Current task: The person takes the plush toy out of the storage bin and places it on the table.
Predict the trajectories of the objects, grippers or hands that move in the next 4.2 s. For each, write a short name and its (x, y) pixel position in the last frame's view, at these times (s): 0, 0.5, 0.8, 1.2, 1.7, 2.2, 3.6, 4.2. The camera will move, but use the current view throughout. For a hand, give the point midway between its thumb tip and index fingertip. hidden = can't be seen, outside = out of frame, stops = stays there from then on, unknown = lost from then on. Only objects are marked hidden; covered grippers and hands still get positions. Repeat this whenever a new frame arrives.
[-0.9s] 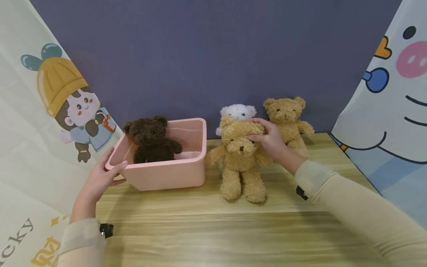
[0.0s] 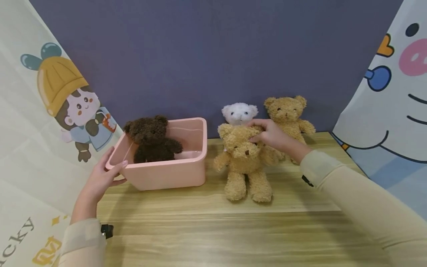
right hand: (248, 133) (255, 130) (250, 124) (247, 118) (236, 105) (209, 102) (136, 123) (139, 137)

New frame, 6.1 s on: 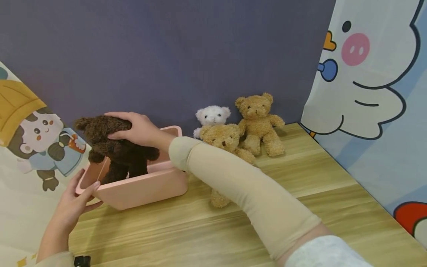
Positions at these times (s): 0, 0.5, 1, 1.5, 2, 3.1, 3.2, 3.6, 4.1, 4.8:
dark brown teddy bear: (118, 147) (120, 137) (147, 132) (212, 143) (291, 139) (274, 152) (272, 152) (269, 153) (269, 152) (274, 150)
right hand: (103, 125) (123, 108) (178, 116) (262, 134) (335, 132) (282, 125) (278, 126) (273, 124) (272, 121) (279, 118)

